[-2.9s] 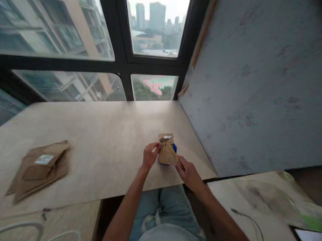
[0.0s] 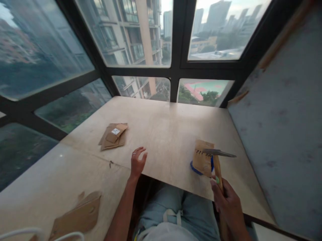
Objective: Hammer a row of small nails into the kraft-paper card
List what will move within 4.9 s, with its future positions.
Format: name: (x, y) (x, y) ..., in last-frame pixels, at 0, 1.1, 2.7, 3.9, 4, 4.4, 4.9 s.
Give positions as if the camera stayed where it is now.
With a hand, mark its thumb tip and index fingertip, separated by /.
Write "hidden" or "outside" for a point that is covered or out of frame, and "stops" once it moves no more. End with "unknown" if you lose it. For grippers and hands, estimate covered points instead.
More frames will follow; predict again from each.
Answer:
wooden-handled hammer: (218, 174) (219, 181) (239, 189) (247, 201) (245, 198) (243, 197) (240, 192)
small dark nail: hidden (110, 162) (206, 146) (207, 151) (208, 151) (207, 150) (205, 150)
left hand: (145, 153)/(145, 149) (110, 160)/(110, 164) (206, 148)/(205, 147) (207, 151)/(210, 151) (207, 152)/(210, 152) (206, 152)/(208, 151) (203, 152)/(206, 148)
right hand: (212, 182)/(211, 178) (211, 190)/(212, 186) (234, 195)/(228, 192) (241, 206)/(235, 203) (239, 205)/(233, 201) (237, 204)/(232, 201) (235, 198)/(230, 195)

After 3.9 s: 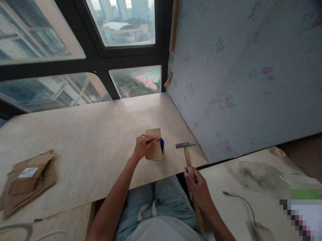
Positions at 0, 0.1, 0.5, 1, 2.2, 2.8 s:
wooden-handled hammer: (189, 164) (187, 163) (186, 163) (184, 160) (167, 148) (168, 146)
right hand: (185, 172)/(184, 170) (184, 172)/(183, 170) (183, 172)/(182, 170) (181, 168)/(180, 167) (168, 155)/(166, 153) (169, 155)/(167, 152)

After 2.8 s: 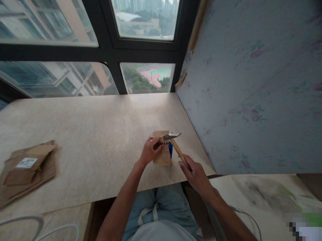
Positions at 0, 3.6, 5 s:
wooden-handled hammer: (180, 153) (179, 164) (187, 163)
small dark nail: hidden (30, 218) (154, 143)
left hand: (160, 145)/(163, 138) (29, 220)/(31, 222) (152, 143)/(154, 143)
right hand: (180, 162)/(177, 158) (169, 176)/(173, 169) (183, 171)/(182, 167)

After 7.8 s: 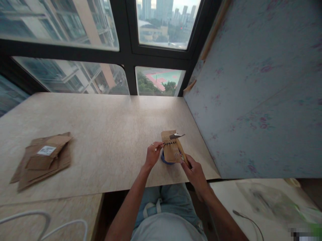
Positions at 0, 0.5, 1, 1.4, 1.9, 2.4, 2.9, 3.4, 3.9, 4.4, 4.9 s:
wooden-handled hammer: (182, 152) (189, 155) (189, 157) (191, 156) (190, 158) (191, 156) (177, 153) (181, 153) (191, 156) (192, 157) (189, 157)
left hand: (162, 145)/(164, 145) (162, 145)/(164, 145) (162, 144)/(164, 145) (165, 143)/(166, 144) (166, 144)/(167, 144) (165, 145)/(167, 145) (165, 145)/(167, 145) (165, 145)/(167, 144) (164, 145)/(164, 141) (170, 146)/(169, 141) (170, 144)/(171, 142)
right hand: (181, 160)/(179, 156) (184, 157)/(184, 158) (182, 159)/(184, 160) (184, 159)/(186, 159) (184, 161)/(185, 160) (188, 163)/(186, 164) (178, 162)/(175, 160) (180, 161)/(178, 159) (188, 162)/(186, 162) (186, 161)/(186, 162) (183, 161)/(183, 161)

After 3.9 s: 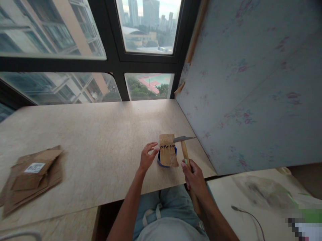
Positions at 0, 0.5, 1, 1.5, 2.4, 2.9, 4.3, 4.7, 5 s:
wooden-handled hammer: (186, 157) (187, 157) (184, 158) (185, 157) (182, 155) stops
left hand: (159, 148)/(158, 144) (164, 149)/(163, 144) (165, 147)/(166, 145) stops

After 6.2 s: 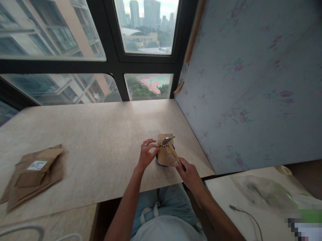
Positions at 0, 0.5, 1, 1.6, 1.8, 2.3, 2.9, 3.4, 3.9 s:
left hand: (157, 148)/(158, 148) (158, 148)/(159, 147) (158, 147)/(159, 146) (158, 147)/(159, 146) (158, 148)/(159, 147) (158, 148)/(159, 147) (162, 149)/(162, 141) (163, 148)/(168, 141) (163, 148)/(166, 148)

